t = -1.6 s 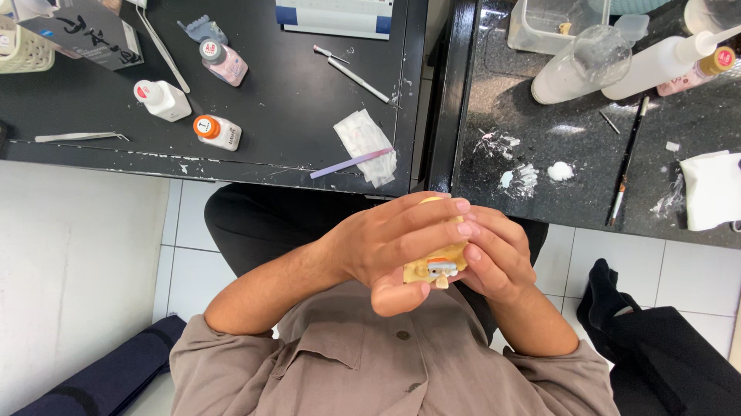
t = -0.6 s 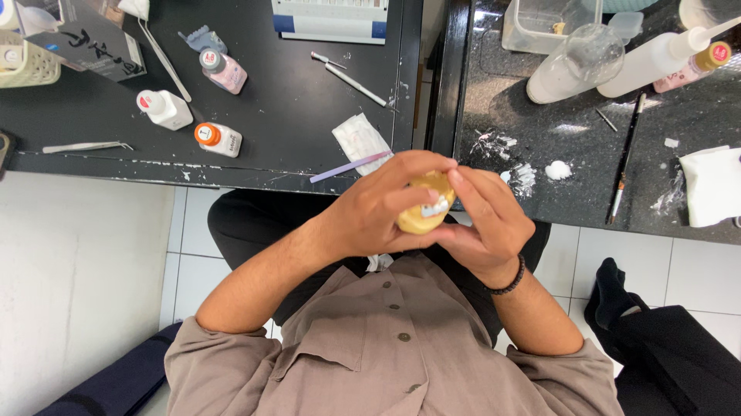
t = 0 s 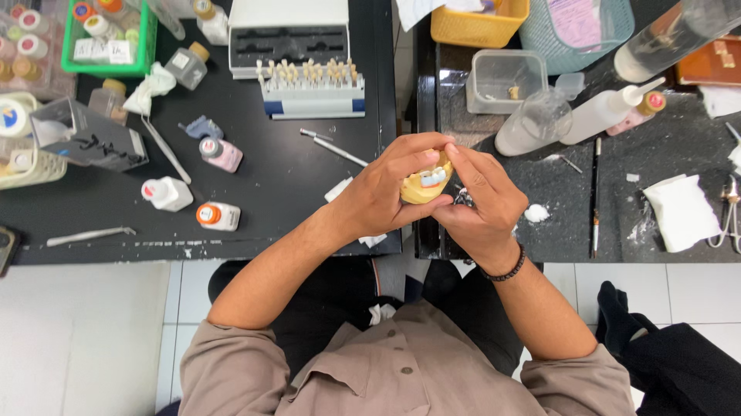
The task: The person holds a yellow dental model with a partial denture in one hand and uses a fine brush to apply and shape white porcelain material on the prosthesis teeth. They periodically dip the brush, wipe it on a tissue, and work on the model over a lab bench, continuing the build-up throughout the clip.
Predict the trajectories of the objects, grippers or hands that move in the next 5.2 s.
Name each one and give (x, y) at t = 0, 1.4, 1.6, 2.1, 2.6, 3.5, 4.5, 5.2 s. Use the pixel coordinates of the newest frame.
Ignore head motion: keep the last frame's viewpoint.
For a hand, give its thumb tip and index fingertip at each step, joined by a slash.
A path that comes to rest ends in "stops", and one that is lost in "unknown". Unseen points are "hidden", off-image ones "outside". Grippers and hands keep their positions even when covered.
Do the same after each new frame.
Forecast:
yellow dental model: (426, 179) (353, 118) (354, 118) (367, 118) (380, 123) (389, 139) (392, 138) (374, 135)
fine black-handled brush: (596, 196) (595, 192) (619, 203) (506, 151) (433, 155) (451, 161) (491, 143) (579, 125)
left hand: (449, 202)/(438, 154) (379, 127)/(354, 90) (380, 128)/(355, 90) (390, 133)/(364, 97) (402, 144)/(374, 104) (410, 154)/(386, 123) (412, 155)/(394, 121) (397, 146)/(374, 121)
right hand: (436, 182)/(451, 144) (599, 222)/(611, 216) (622, 207)/(623, 204) (475, 126)/(490, 127) (415, 142)/(419, 132) (414, 150)/(424, 144) (476, 119)/(491, 112) (561, 116)/(559, 131)

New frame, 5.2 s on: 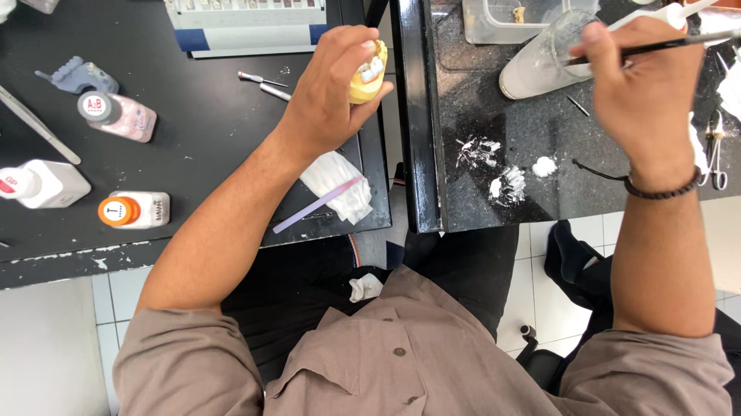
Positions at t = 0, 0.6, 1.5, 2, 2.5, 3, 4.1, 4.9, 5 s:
yellow dental model: (367, 72) (348, 58) (382, 78) (389, 78) stops
fine black-handled brush: (654, 47) (347, 226) (498, 103) (528, 102) (530, 129) (529, 125) (526, 118) (524, 136) (524, 137)
left hand: (394, 87)/(373, 47) (385, 64)/(354, 20) (408, 102)/(385, 59) (405, 104)/(403, 84) (401, 98)/(406, 82) (401, 94)/(407, 83) (402, 100)/(409, 88) stops
right hand: (614, 37)/(600, 60) (340, 227)/(327, 205) (447, 89)/(449, 74) (439, 92)/(456, 88) (425, 98)/(446, 100) (425, 96)/(442, 97) (428, 95)/(442, 94) (421, 97)/(437, 99) (419, 96)/(437, 100)

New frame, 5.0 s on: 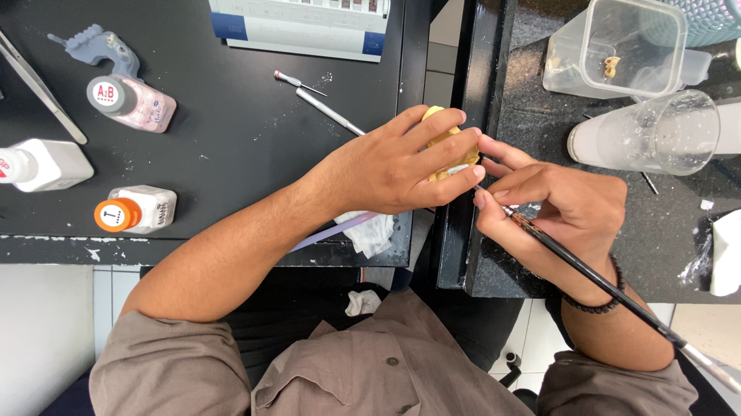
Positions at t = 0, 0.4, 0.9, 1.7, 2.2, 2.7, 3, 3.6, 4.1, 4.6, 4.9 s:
yellow dental model: (448, 147) (447, 145) (448, 146) (448, 148) (450, 164) (448, 171) (447, 171) (449, 174) (439, 179) (442, 196) (445, 151)
fine black-handled brush: (602, 283) (598, 283) (598, 281) (604, 269) (608, 279) (609, 295) (609, 296) (608, 291) (617, 208) (611, 227) (624, 215)
left hand: (454, 172)/(470, 165) (451, 172)/(471, 165) (453, 171)/(472, 166) (450, 174)/(467, 168) (453, 185)/(464, 193) (452, 190)/(462, 196) (453, 190)/(463, 196) (455, 198)/(475, 184) (448, 203)/(465, 157) (451, 210)/(478, 187) (452, 176)/(470, 171)
right hand: (476, 184)/(498, 195) (477, 184)/(496, 195) (474, 184)/(494, 195) (480, 181)/(496, 193) (502, 205)/(532, 220) (480, 211)/(517, 221) (479, 211)/(514, 220) (496, 208)/(526, 219) (508, 185)/(534, 187) (495, 197)/(520, 211) (527, 173)/(554, 185)

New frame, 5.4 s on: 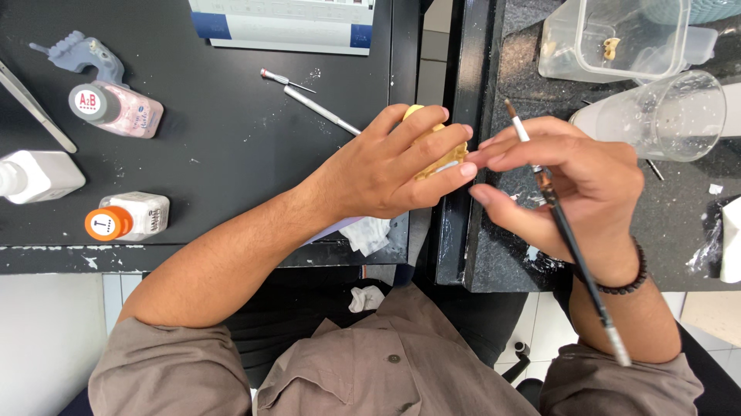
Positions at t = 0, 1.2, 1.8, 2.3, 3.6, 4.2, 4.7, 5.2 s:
yellow dental model: (437, 143) (435, 142) (434, 140) (436, 149) (435, 148) (438, 152) (433, 158) (424, 180)
fine black-handled brush: (565, 231) (610, 188) (607, 205) (601, 219) (598, 238) (619, 207) (648, 176) (683, 330)
left hand: (443, 163)/(462, 165) (436, 174)/(455, 168) (449, 169)/(462, 162) (441, 176)/(460, 168) (446, 176)/(460, 170) (439, 182)/(457, 176) (444, 183)/(452, 174) (444, 193)/(439, 184)
right hand: (477, 182)/(497, 154) (501, 187)/(524, 180) (481, 168)/(504, 184) (480, 194)/(503, 190) (476, 186)/(496, 190) (521, 182)/(546, 180) (570, 164)/(599, 165) (645, 288)/(643, 296)

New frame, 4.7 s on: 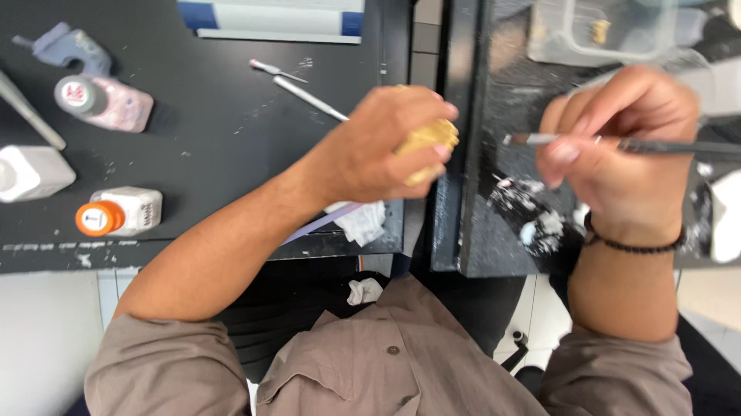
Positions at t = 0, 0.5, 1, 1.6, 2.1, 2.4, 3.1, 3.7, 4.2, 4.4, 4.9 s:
yellow dental model: (426, 139) (418, 159) (429, 179) (429, 177) (427, 178) (425, 172) (426, 154) (427, 149) (414, 154) (414, 157) (411, 161)
fine black-handled brush: (637, 144) (675, 300) (485, 288) (484, 285) (495, 289) (603, 270) (583, 195) (594, 203) (582, 252) (563, 261) (556, 267)
left hand: (438, 164)/(445, 152) (438, 173)/(432, 160) (450, 201)/(439, 158) (452, 203)/(440, 161) (451, 202)/(441, 162) (449, 196)/(435, 167) (438, 188)/(441, 179) (440, 172)/(441, 169) (426, 180)/(428, 210) (425, 185)/(429, 216) (428, 175)/(430, 218)
right hand: (560, 137)/(589, 137) (638, 261)/(635, 269) (454, 227)/(469, 231) (455, 224)/(471, 233) (468, 228)/(486, 237) (540, 235)/(563, 232) (500, 173)/(525, 176) (498, 163)/(527, 165) (468, 191)/(500, 195) (462, 200)/(495, 202) (459, 207)/(487, 214)

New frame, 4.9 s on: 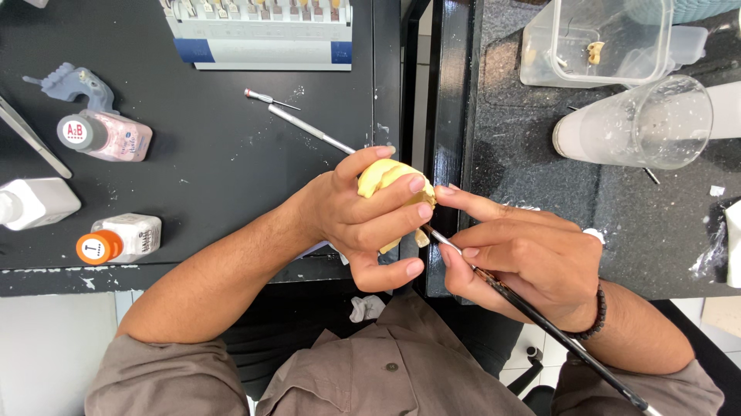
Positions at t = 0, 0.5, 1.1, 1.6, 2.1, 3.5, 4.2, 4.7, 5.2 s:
yellow dental model: (395, 196) (399, 199) (407, 180) (409, 174) (410, 174) (405, 178) (400, 198) (377, 174) (375, 230)
fine black-handled brush: (540, 320) (556, 323) (575, 306) (570, 292) (567, 278) (531, 223) (585, 220) (540, 251) outside
small tooth die with pin: (421, 238) (421, 240) hidden hidden hidden (426, 157) (496, 164) (512, 179) (550, 237)
left hand: (415, 208)/(411, 259) (409, 230)/(403, 258) (433, 204)/(406, 203) (424, 195)/(421, 198) (424, 199)/(424, 198) (440, 226)/(418, 124) (427, 243)/(435, 129) (407, 219)/(410, 99) (416, 268)/(398, 124)
right hand: (440, 249)/(468, 258) (452, 249)/(482, 253) (461, 232)/(492, 234) (451, 221)/(482, 227) (456, 214)/(482, 224) (454, 183)/(464, 144) (498, 162)/(517, 142) (508, 213)/(530, 200) (657, 367)/(667, 372)

